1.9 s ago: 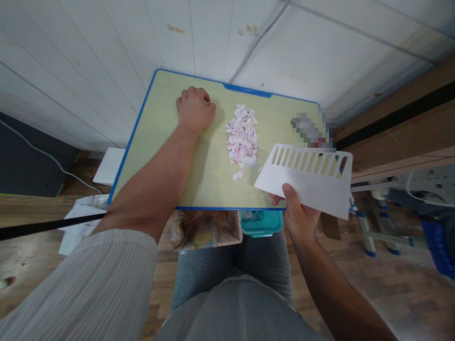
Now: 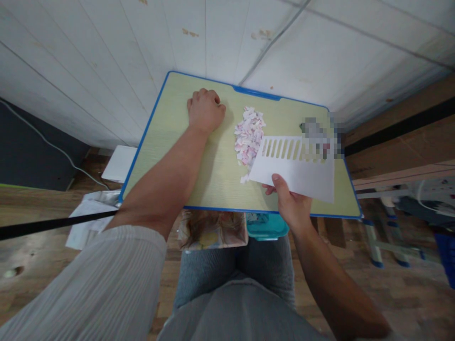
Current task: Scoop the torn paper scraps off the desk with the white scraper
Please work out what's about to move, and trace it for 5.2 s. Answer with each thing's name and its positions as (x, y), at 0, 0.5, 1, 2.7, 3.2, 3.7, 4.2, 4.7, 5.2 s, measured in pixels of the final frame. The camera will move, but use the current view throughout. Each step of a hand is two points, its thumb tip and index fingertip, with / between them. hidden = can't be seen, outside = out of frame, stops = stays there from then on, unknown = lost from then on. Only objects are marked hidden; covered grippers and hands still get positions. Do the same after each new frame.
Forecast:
white slotted scraper: (294, 166) (299, 166) (307, 169) (298, 167) (302, 172) (305, 176) (299, 188) (300, 181) (314, 170)
left hand: (222, 107)/(222, 104) (230, 103)/(222, 103) (225, 104)/(222, 102) (225, 102)/(219, 103) (221, 105)/(219, 104) (221, 105)/(218, 105) (216, 112)/(216, 108) (215, 113)/(217, 110) (216, 109)/(218, 106)
right hand: (272, 173)/(270, 183) (278, 178)/(279, 197) (287, 177)/(284, 191) (274, 175)/(276, 198) unknown

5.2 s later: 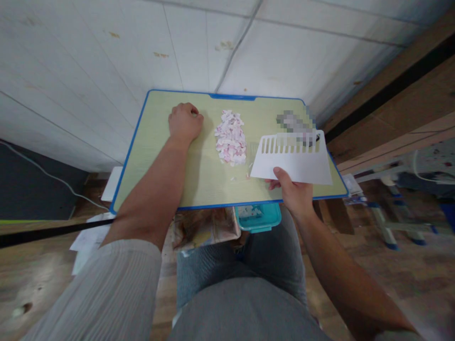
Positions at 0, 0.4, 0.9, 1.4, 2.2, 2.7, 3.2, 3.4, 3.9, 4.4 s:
white slotted scraper: (291, 159) (278, 166) (263, 174) (261, 174) (322, 211) (300, 207) (310, 194) (276, 151) (264, 155) (240, 144)
left hand: (197, 120)/(199, 117) (201, 117)/(202, 114) (209, 111)/(203, 112) (204, 116)/(203, 112) (205, 112)/(202, 113) (203, 110)/(200, 113) (200, 128)/(203, 127) (194, 146)/(196, 142) (168, 188)/(170, 182) (164, 219)/(165, 219)
right hand: (273, 169)/(273, 177) (256, 179)/(264, 194) (239, 192)/(247, 204) (238, 193)/(246, 203) (302, 220)/(312, 209) (286, 216)/(296, 202) (289, 204)/(294, 200) (264, 168)/(268, 162) (248, 175)/(255, 177) (225, 164)/(229, 161)

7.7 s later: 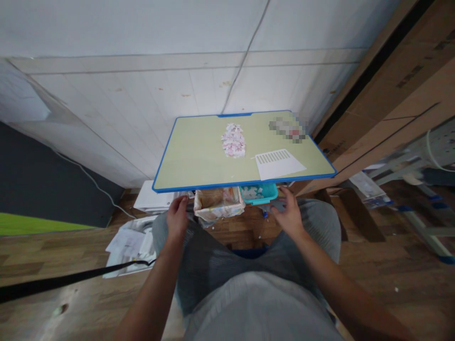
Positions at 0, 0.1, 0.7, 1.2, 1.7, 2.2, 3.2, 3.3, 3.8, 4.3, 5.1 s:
white slotted scraper: (278, 164) (278, 164) (278, 164) (278, 164) (276, 164) (279, 172) (255, 120) (254, 114) (264, 126) (259, 133) (250, 145)
right hand: (269, 205)/(275, 188) (269, 207)/(271, 194) (270, 210)/(270, 204) (270, 213)/(270, 196) (288, 184)/(291, 183) (300, 171)/(291, 180) (233, 135)/(240, 141) (234, 141)/(240, 143) (239, 144)/(246, 155) unknown

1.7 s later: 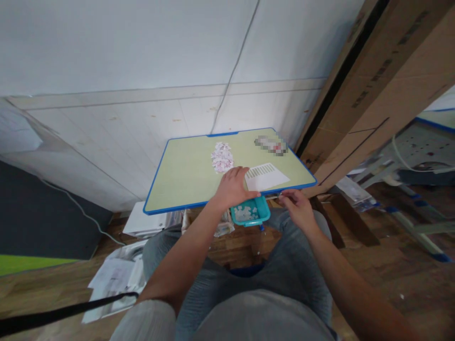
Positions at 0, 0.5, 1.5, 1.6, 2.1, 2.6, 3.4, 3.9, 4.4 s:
white slotted scraper: (265, 177) (269, 184) (242, 139) (240, 134) (251, 144) (246, 151) (239, 162) (247, 140) (247, 141)
left hand: (253, 194)/(247, 170) (250, 196)/(258, 188) (218, 139)/(213, 140) (217, 139)/(212, 142) (209, 149)/(210, 149) (203, 152)/(205, 147) stops
right hand: (277, 195)/(281, 195) (287, 183)/(280, 192) (222, 154)/(229, 158) (224, 160)/(230, 161) (228, 162)/(236, 171) unknown

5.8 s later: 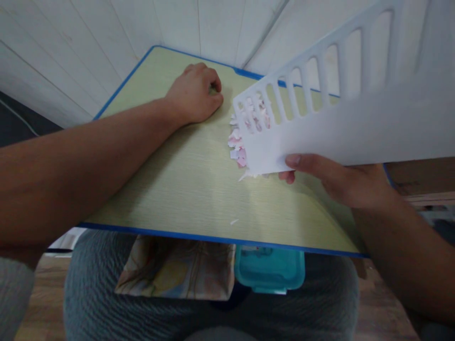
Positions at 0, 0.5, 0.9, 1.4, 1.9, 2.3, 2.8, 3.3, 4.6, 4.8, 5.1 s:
white slotted scraper: (327, 112) (322, 114) (328, 113) (326, 115) (326, 122) (309, 138) (295, 159) (307, 147) (297, 157) (299, 164) (297, 167)
right hand: (274, 161)/(295, 181) (268, 161)/(289, 181) (274, 159)/(293, 180) (275, 163)/(291, 183) (273, 168)/(286, 183) (267, 187)/(283, 206) (251, 212)/(270, 221) (263, 198)/(274, 214) (273, 206)/(291, 218) (288, 217)/(303, 222) (292, 218)/(308, 227)

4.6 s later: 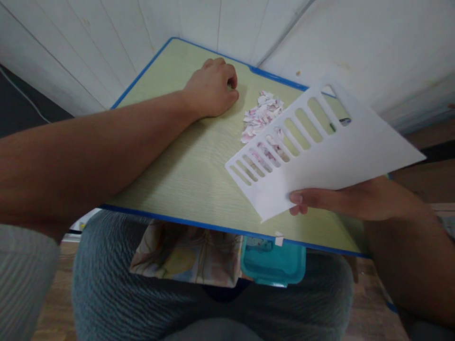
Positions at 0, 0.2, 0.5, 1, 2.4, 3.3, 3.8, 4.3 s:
white slotted scraper: (309, 156) (311, 163) (309, 165) (305, 172) (320, 130) (320, 131) (320, 135) hidden
right hand: (282, 201)/(298, 214) (297, 212)/(309, 218) (300, 213)/(315, 223) (299, 214)/(311, 220) (275, 165)/(286, 185) (274, 166)/(282, 185) (274, 170)/(280, 187) unknown

